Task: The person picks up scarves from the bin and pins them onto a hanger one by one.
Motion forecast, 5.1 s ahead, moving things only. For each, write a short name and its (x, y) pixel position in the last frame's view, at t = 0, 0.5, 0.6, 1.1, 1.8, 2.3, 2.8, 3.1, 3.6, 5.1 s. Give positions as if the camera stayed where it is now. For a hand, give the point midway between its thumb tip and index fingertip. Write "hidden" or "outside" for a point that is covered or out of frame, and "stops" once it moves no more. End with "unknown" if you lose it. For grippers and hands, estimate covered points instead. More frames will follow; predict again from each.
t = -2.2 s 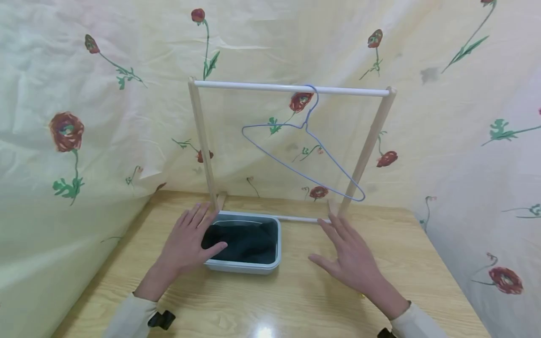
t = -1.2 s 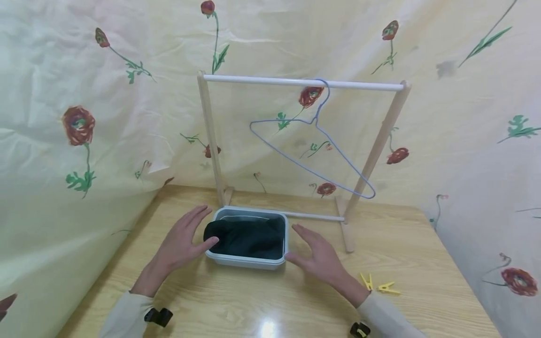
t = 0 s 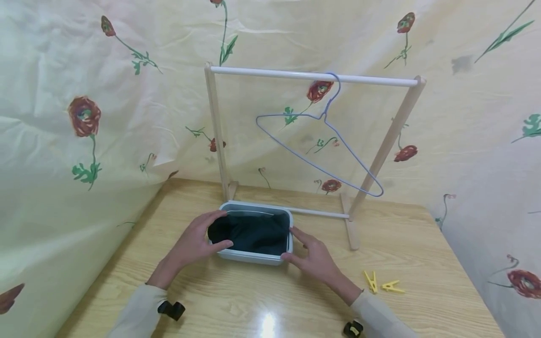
left hand: (238, 228) (251, 231) (252, 232) (251, 234) (250, 238) (247, 238) (250, 226) (252, 224) (251, 237) (253, 216)

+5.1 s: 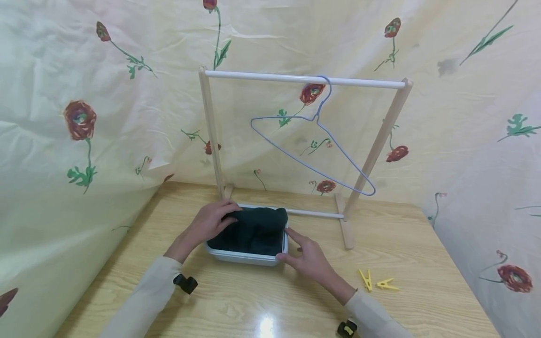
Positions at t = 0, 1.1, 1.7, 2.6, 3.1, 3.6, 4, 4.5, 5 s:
dark green scarf: (250, 230) (251, 224) (248, 221) (244, 207) (244, 206) (248, 205) (252, 206) (259, 210) (264, 213)
left hand: (248, 217) (242, 200) (238, 191) (228, 171) (231, 168) (235, 167) (240, 169) (247, 171) (255, 170)
right hand: (290, 241) (290, 241) (290, 243) (291, 241) (301, 232) (319, 211) (336, 184) (354, 150) (350, 146)

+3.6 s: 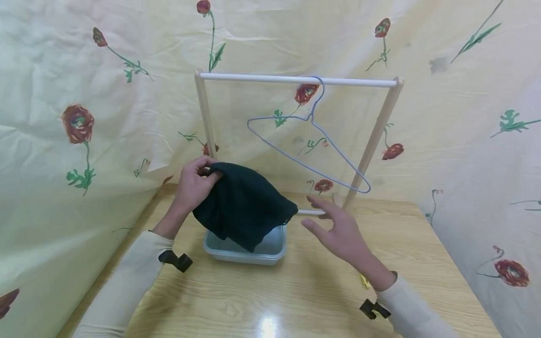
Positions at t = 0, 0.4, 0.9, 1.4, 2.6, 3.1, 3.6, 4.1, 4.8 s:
dark green scarf: (244, 205) (249, 206) (255, 209) (260, 212) (258, 212) (254, 211) (253, 213) (258, 217) (265, 215)
blue wire hanger: (309, 134) (309, 134) (309, 134) (309, 135) (311, 127) (319, 113) (315, 131) (306, 149) (295, 164)
left hand: (231, 167) (236, 169) (243, 171) (250, 170) (252, 168) (248, 167) (246, 165) (248, 164) (253, 161)
right hand: (315, 209) (330, 182) (347, 149) (344, 144) (351, 135) (361, 121) (360, 139) (352, 157) (339, 173)

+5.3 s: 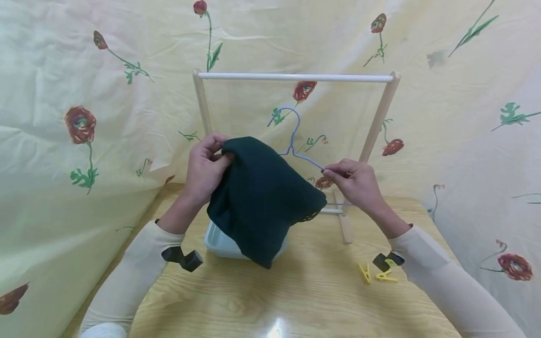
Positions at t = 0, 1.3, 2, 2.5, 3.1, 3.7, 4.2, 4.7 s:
dark green scarf: (262, 198) (266, 195) (264, 201) (264, 204) (263, 198) (264, 196) (264, 204) (266, 209)
blue wire hanger: (289, 165) (279, 168) (278, 168) (274, 168) (270, 167) stops
left hand: (244, 147) (251, 142) (257, 149) (257, 154) (257, 150) (256, 147) (267, 158) (271, 165)
right hand: (333, 172) (323, 180) (321, 181) (318, 178) (313, 179) stops

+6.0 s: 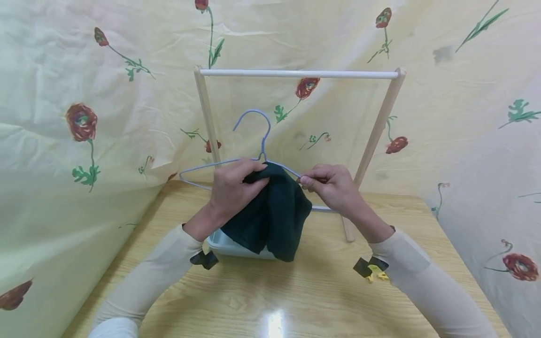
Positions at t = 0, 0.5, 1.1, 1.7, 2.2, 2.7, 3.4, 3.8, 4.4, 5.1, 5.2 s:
dark green scarf: (270, 210) (270, 213) (267, 216) (266, 210) (268, 213) (268, 222) (264, 210) (262, 204) (263, 204) (274, 212) (276, 212)
blue wire hanger: (263, 168) (263, 170) (258, 178) (257, 176) (260, 174) (259, 175) (252, 181) (255, 177) (257, 173) (261, 167) (262, 165)
left hand: (276, 172) (275, 174) (271, 172) (265, 168) (281, 182) (287, 184) (265, 164) (253, 158) (257, 160) (285, 177) (286, 178)
right hand: (310, 180) (310, 181) (307, 186) (306, 186) (307, 183) (307, 182) (302, 188) (305, 186) (306, 182) (309, 174) (310, 172)

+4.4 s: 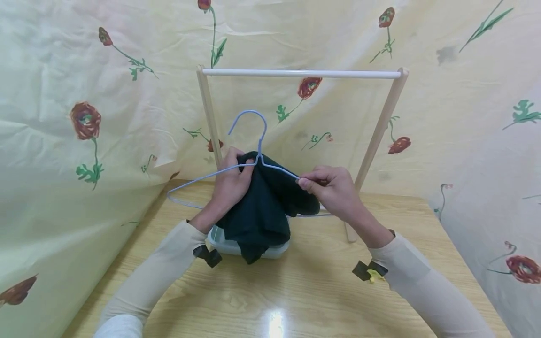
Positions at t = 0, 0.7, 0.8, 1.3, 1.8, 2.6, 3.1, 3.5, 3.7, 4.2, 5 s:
dark green scarf: (265, 204) (276, 211) (277, 212) (277, 213) (274, 197) (280, 205) (280, 207) (280, 202) (277, 201) (263, 196) (265, 194)
blue wire hanger: (259, 173) (263, 166) (263, 164) (265, 158) (274, 143) (269, 150) (269, 150) (271, 150) (271, 152) (275, 149) (283, 138)
left hand: (258, 159) (286, 176) (288, 177) (292, 188) (282, 172) (284, 193) (279, 200) (274, 191) (273, 181) (268, 161) (265, 187)
right hand: (308, 182) (311, 174) (311, 171) (313, 167) (321, 156) (318, 159) (318, 159) (319, 160) (318, 160) (322, 159) (329, 149)

